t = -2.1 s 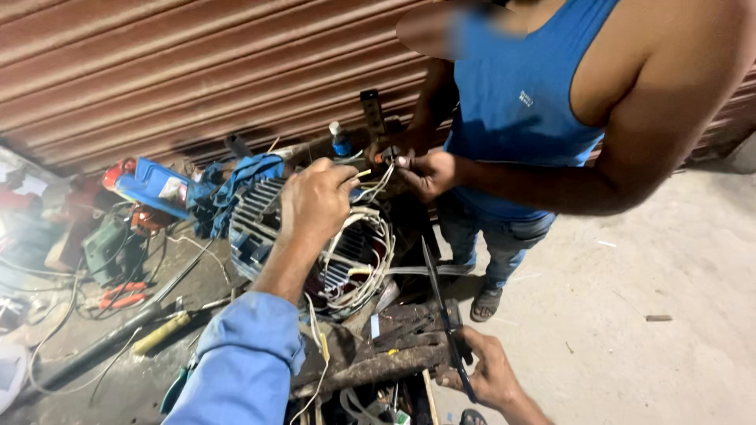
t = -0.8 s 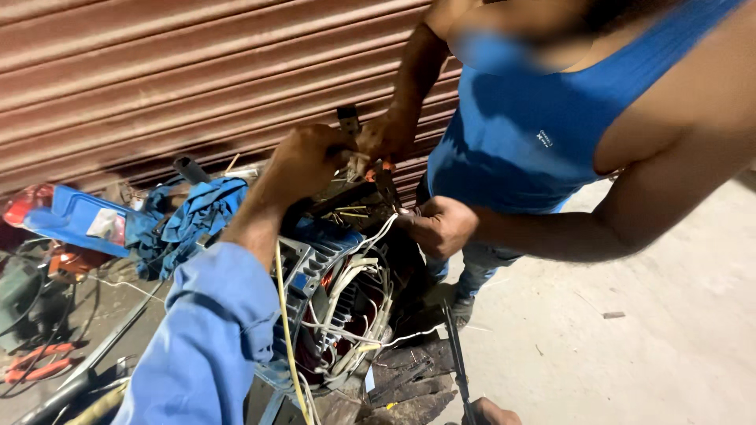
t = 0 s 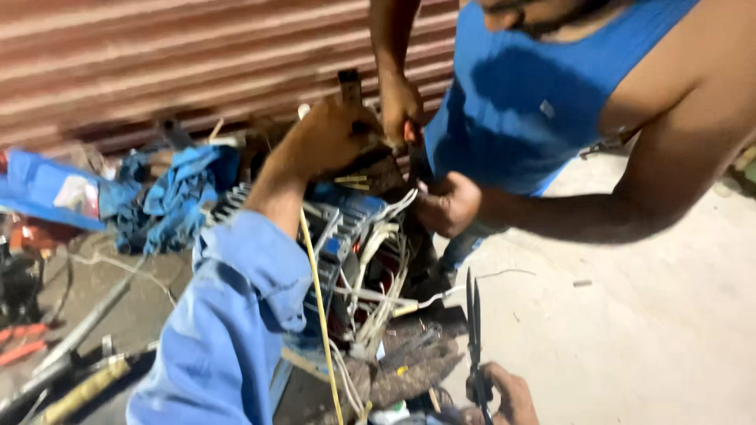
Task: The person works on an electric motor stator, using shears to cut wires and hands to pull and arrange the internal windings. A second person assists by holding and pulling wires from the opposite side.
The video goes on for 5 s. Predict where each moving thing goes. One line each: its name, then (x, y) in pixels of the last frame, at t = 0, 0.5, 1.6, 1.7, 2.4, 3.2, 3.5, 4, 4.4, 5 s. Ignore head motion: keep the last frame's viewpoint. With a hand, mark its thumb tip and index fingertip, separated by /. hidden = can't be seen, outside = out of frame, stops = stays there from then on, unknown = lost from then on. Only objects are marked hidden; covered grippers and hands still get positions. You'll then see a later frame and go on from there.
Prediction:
black metal shears: (475, 348) (469, 330) (475, 341) (475, 339) (471, 337) (478, 329) (461, 317) (427, 268) (430, 248) (484, 321)
long thin yellow insulation sleeve: (319, 301) (307, 305) (301, 258) (302, 257) (300, 258) (307, 277) (294, 280) (283, 294) (281, 294) (254, 298)
left hand: (371, 139)/(376, 128) (368, 142)/(378, 130) (409, 143)/(422, 141) (409, 144)/(423, 144) (407, 148)/(420, 146) (419, 169)/(437, 175) (433, 185)/(434, 177) (408, 171)/(405, 167) (415, 178)/(414, 171) (333, 158)/(330, 161)
right hand: (463, 411)/(476, 390) (466, 396)/(476, 372) (475, 382)/(475, 373) (476, 380)/(474, 369) (474, 377)/(472, 366) (470, 369)/(471, 361) (470, 343)/(466, 349) (464, 319)/(425, 305) (438, 290)/(423, 298) (472, 376)/(466, 343)

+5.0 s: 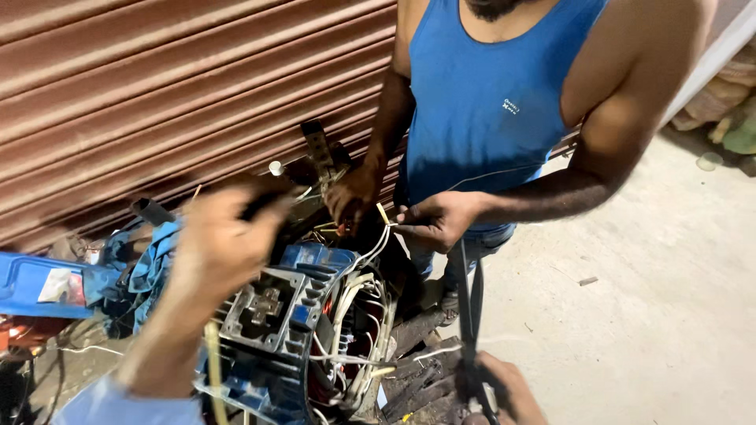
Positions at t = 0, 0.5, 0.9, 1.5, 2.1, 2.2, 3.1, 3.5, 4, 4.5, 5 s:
black metal shears: (468, 342) (455, 394) (448, 376) (422, 341) (452, 357) stops
long thin yellow insulation sleeve: (214, 366) outside outside outside outside (524, 381) (690, 311) (502, 309) (504, 298) (527, 284) (537, 344)
white motor lead wire: (431, 353) (431, 353) (431, 353) (431, 353) (431, 353) (431, 353) (484, 305) (458, 304) (459, 300) (477, 290) (439, 287)
left hand: (281, 205)/(282, 206) outside outside outside (453, 394)/(444, 386) (439, 363)/(425, 343) (497, 302)/(500, 291) (464, 317)/(469, 288) (432, 307)/(449, 299) (413, 305)/(430, 295) (529, 369)/(500, 365)
right hand: (462, 405)/(454, 367) outside/(485, 404) outside/(489, 387) (438, 379)/(445, 357) outside (535, 402)/(518, 393) (707, 322)/(703, 308) (530, 315)/(525, 304) (576, 295)/(575, 285) (598, 296)/(604, 281) (605, 339)/(611, 328)

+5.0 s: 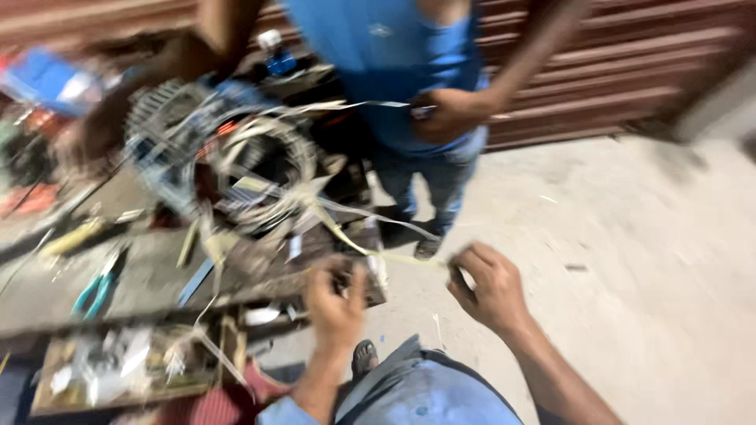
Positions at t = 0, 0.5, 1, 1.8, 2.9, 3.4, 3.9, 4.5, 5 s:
black metal shears: (340, 261) (340, 261) (337, 244) (348, 304) (423, 215) (420, 206) (434, 197) (335, 208) (335, 208)
long thin yellow insulation sleeve: (384, 255) (349, 303) (282, 276) (326, 260) (265, 340) (259, 358) (262, 354) (266, 266) (271, 338)
thin yellow insulation sleeve piece: hidden hidden hidden hidden (259, 280) (259, 280) (259, 280) (289, 257) (305, 244)
left hand: (363, 266)/(348, 259) (333, 316)/(333, 313) (262, 293)/(268, 290) (316, 273)/(319, 274) (240, 286)/(247, 285) (227, 303)/(235, 298) (225, 297)/(234, 295) (264, 272)/(266, 272) (270, 300)/(275, 299)
right hand: (451, 278)/(456, 267) (370, 299)/(366, 289) (352, 277)/(363, 254) (369, 370)/(379, 349) (416, 265)/(433, 257) (410, 256)/(421, 248) (434, 233)/(440, 218) (331, 276)/(326, 259) (299, 299)/(288, 288)

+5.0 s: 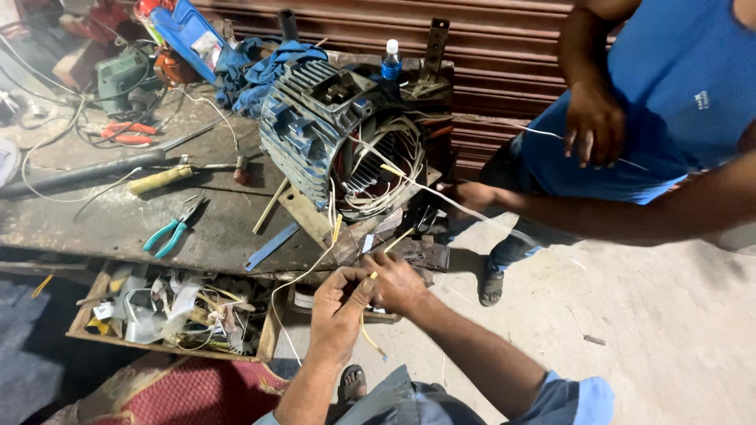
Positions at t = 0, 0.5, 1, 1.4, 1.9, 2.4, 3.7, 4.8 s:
long thin yellow insulation sleeve: (364, 321) (391, 306) (412, 268) (472, 231) (344, 313) (406, 280) (610, 424) (525, 305)
thin yellow insulation sleeve piece: (398, 240) (391, 241) (402, 242) (414, 261) (428, 284) (627, 161) stops
white motor lead wire: (467, 210) (467, 210) (467, 210) (467, 210) (467, 210) (467, 210) (559, 292) (460, 249)
left hand: (371, 284)/(372, 285) (358, 273)/(361, 268) (366, 242)/(369, 233) (435, 222)/(432, 215) (304, 280)/(310, 276) (385, 273)/(387, 257) (493, 284)/(503, 292) (433, 224)/(449, 234)
right hand: (367, 290)/(358, 277) (373, 284)/(368, 272) (397, 302)/(384, 282) (410, 301)/(408, 277) (430, 312)/(418, 288) (409, 303)/(404, 295) (590, 404)/(601, 396) (527, 310)/(530, 305)

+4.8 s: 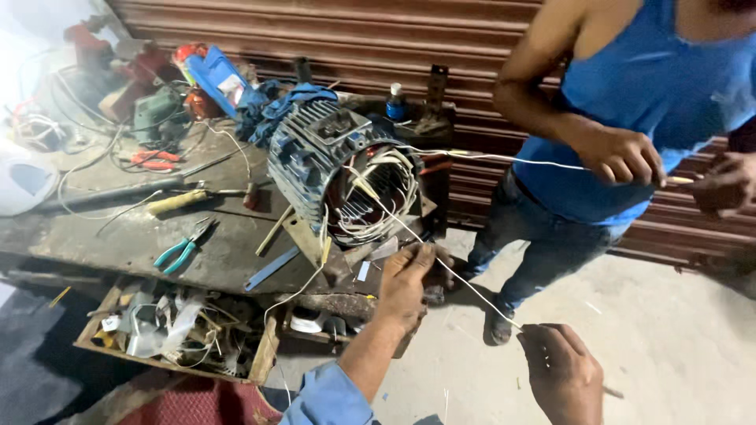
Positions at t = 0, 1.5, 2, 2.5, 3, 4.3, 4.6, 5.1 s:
long thin yellow insulation sleeve: (522, 329) (509, 298) (472, 290) (468, 266) (395, 235) (467, 248) (393, 238) (458, 260)
white motor lead wire: (443, 263) (389, 213) (368, 205) (367, 202) (365, 200) (372, 196) (370, 206) (369, 204)
left hand: (429, 245)/(444, 255) (361, 195)/(377, 201) (360, 201)/(374, 203) (366, 208)/(373, 204) (371, 207)/(374, 204) (364, 208)/(370, 204) (356, 211)/(362, 206) (353, 210)/(367, 205)
right hand: (524, 334)/(528, 329) (421, 240)/(422, 236) (386, 229)/(389, 213) (386, 220)/(385, 212) (378, 225)/(387, 224) (384, 217)/(387, 199) (381, 223)/(382, 217) (379, 222)/(382, 211)

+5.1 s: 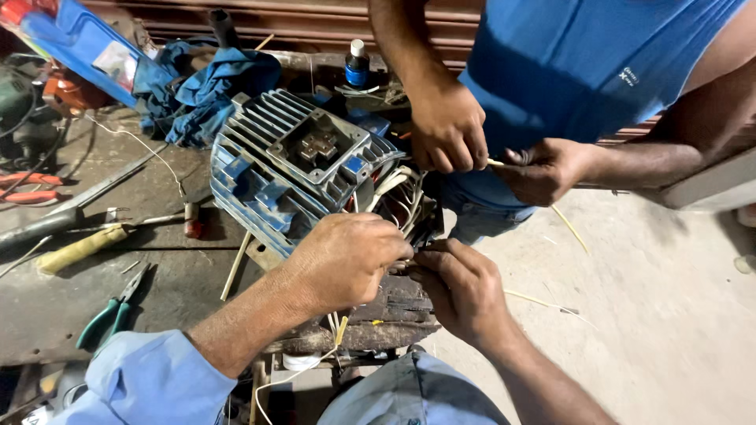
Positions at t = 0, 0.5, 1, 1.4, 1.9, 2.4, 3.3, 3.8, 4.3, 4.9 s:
black metal shears: (421, 255) (421, 255) (421, 255) (421, 255) (421, 255) (413, 269) (438, 264) (459, 383) (437, 381) (429, 382)
long thin yellow insulation sleeve: (508, 293) (433, 266) (420, 255) (435, 266) (443, 255) stops
short thick beige sleeve: (235, 266) (235, 266) (235, 266) (235, 266) (235, 266) (236, 250) (374, 379) (398, 310) (407, 315) (412, 310)
white motor lead wire: (411, 260) (410, 256) (410, 254) (409, 255) (389, 221) stops
left hand: (386, 264)/(403, 255) (394, 264)/(408, 247) (388, 261)/(408, 246) (404, 267)/(414, 242) (76, 289)/(32, 272) (226, 279)/(224, 277) outside/(332, 414) (379, 331)/(378, 323) (385, 332)/(384, 324) (386, 327)/(385, 321)
right hand: (420, 273)/(423, 260) (414, 281)/(424, 261) (424, 266)/(424, 266) (407, 290)/(421, 252) (403, 348)/(398, 311) (406, 269)/(409, 259) (442, 262)/(442, 250) outside/(455, 393) outside/(436, 391) outside/(429, 390)

